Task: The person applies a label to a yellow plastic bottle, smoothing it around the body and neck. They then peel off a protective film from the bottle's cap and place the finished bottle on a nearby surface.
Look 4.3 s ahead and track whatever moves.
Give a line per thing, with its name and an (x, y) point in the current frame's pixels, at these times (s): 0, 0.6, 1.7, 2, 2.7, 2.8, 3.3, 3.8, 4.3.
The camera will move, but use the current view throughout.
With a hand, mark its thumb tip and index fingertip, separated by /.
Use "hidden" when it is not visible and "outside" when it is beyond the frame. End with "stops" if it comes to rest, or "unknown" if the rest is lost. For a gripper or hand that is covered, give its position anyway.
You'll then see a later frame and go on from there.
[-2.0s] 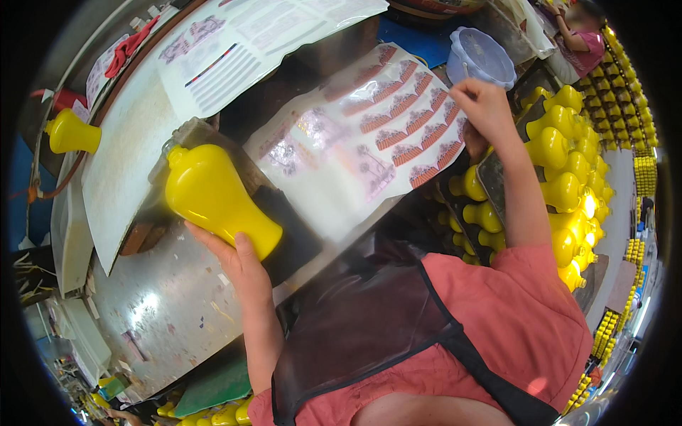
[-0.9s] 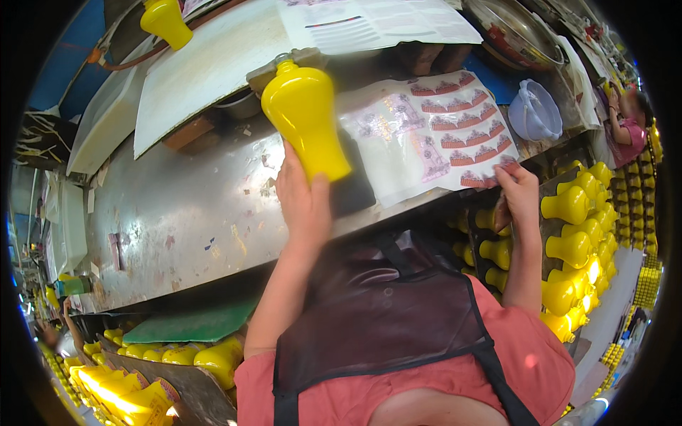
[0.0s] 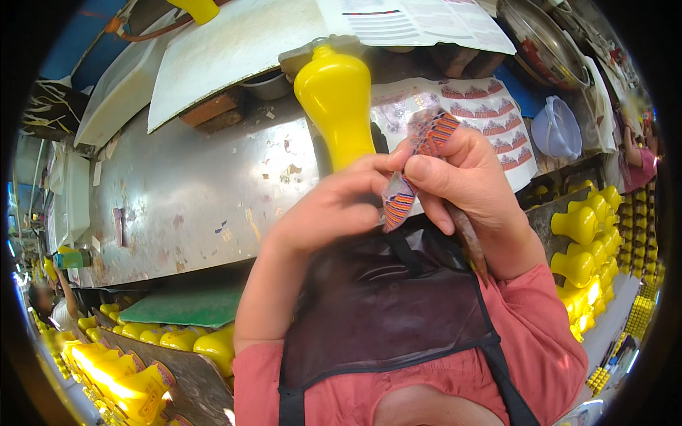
red patterned decal strip: (413, 165) (371, 163) (358, 174) (358, 176) (354, 168) (355, 168) (358, 168) stops
flat brown scraper: (469, 241) (419, 209) (404, 200) (401, 201) (401, 206) (401, 205) (403, 205) (374, 159) (384, 142)
left hand: (377, 221)/(387, 202) (326, 177)/(317, 161) (342, 166)/(312, 135) (348, 168)/(323, 135) (342, 150)/(318, 126) (343, 155)/(319, 127) (345, 161)/(322, 129) (350, 174)/(319, 132) (340, 172)/(315, 130)
right hand: (411, 158)/(389, 164) (398, 152)/(390, 147) (368, 159)/(371, 116) (367, 163)/(372, 113) (371, 159)/(372, 121) (368, 162)/(371, 121) (372, 157)/(374, 120) (376, 160)/(368, 138) (387, 151)/(380, 127)

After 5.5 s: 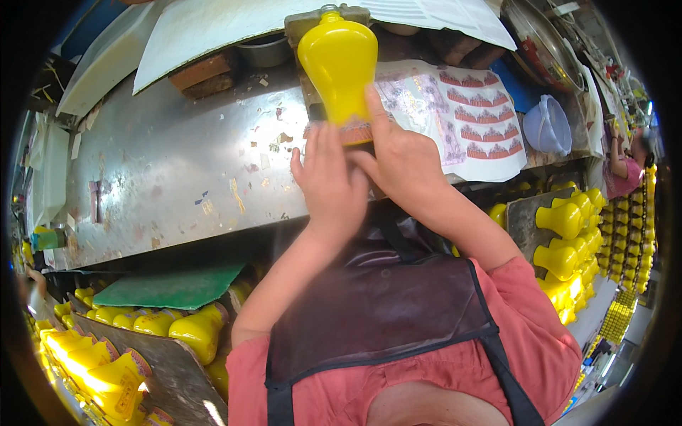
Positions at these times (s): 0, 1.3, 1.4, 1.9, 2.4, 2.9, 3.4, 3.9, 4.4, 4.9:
red patterned decal strip: (355, 133) (371, 119) (368, 119) (349, 131) (360, 133) (355, 132) (354, 131) (355, 129) (350, 131) (350, 134)
flat brown scraper: hidden (391, 175) (394, 174) (403, 169) (406, 167) (395, 171) (390, 171) (399, 166) (384, 176) (396, 171)
left hand: (354, 168)/(332, 124) (370, 149)/(360, 120) (352, 139)/(332, 99) (363, 137)/(332, 81) (357, 142)/(332, 84) (345, 130)/(313, 90) (346, 126)/(314, 88) (357, 132)/(315, 80) (351, 135)/(322, 80) (338, 122)/(307, 84)
right hand: (356, 154)/(373, 90) (366, 129)/(388, 68) (365, 128)/(384, 64) (367, 127)/(370, 95) (378, 116)/(374, 118) (372, 121)/(364, 105) (365, 123)/(359, 103) (370, 117)/(358, 104) (362, 125)/(362, 109) (363, 124)/(358, 100)

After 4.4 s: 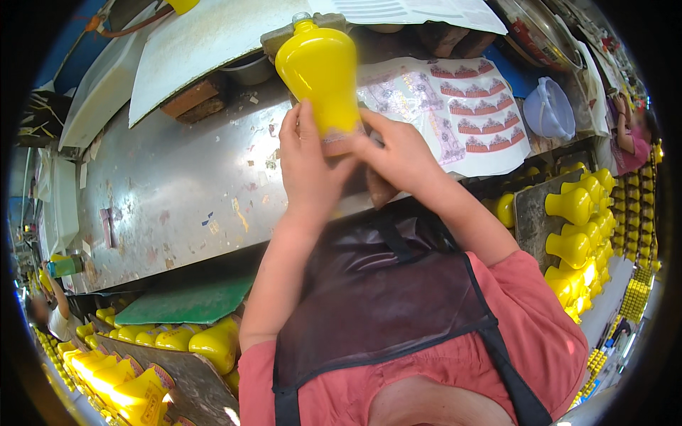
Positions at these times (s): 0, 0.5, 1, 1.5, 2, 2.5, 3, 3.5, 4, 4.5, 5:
flat brown scraper: (379, 184) (392, 176) (384, 178) (388, 178) (385, 179) (385, 179) (385, 179) (362, 127) (331, 117) (338, 127) (372, 137)
left hand: (344, 145)/(305, 96) (328, 134)/(293, 99) unknown
right hand: (350, 136)/(351, 117) (353, 134)/(348, 108) (348, 129)/(347, 107) (350, 133)/(346, 110) (347, 132)/(348, 110) (347, 133)/(350, 112) (348, 134)/(349, 111) (371, 129)/(360, 106) (337, 140)/(325, 131) (348, 141)/(338, 129) (376, 132)/(379, 110)

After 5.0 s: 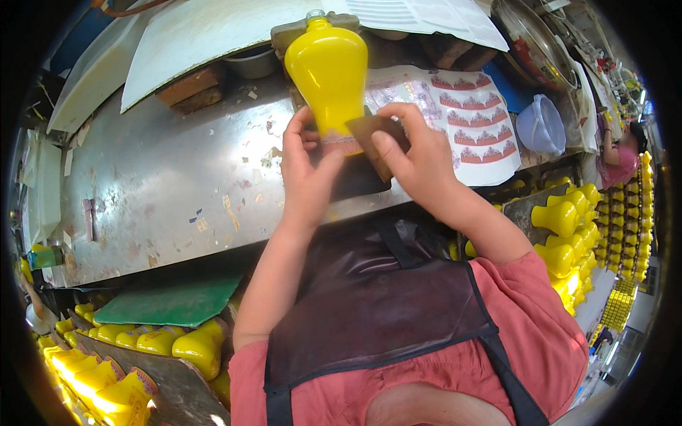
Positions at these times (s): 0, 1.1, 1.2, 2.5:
flat brown scraper: (375, 141) (371, 157) (372, 154) (353, 98)
left hand: (341, 150)/(308, 110) (333, 147)/(317, 90) (334, 148)/(315, 91) (350, 155)/(314, 99)
right hand: (379, 136)/(384, 115) (374, 147)/(376, 127) (377, 143)/(380, 123) (348, 135)/(342, 122)

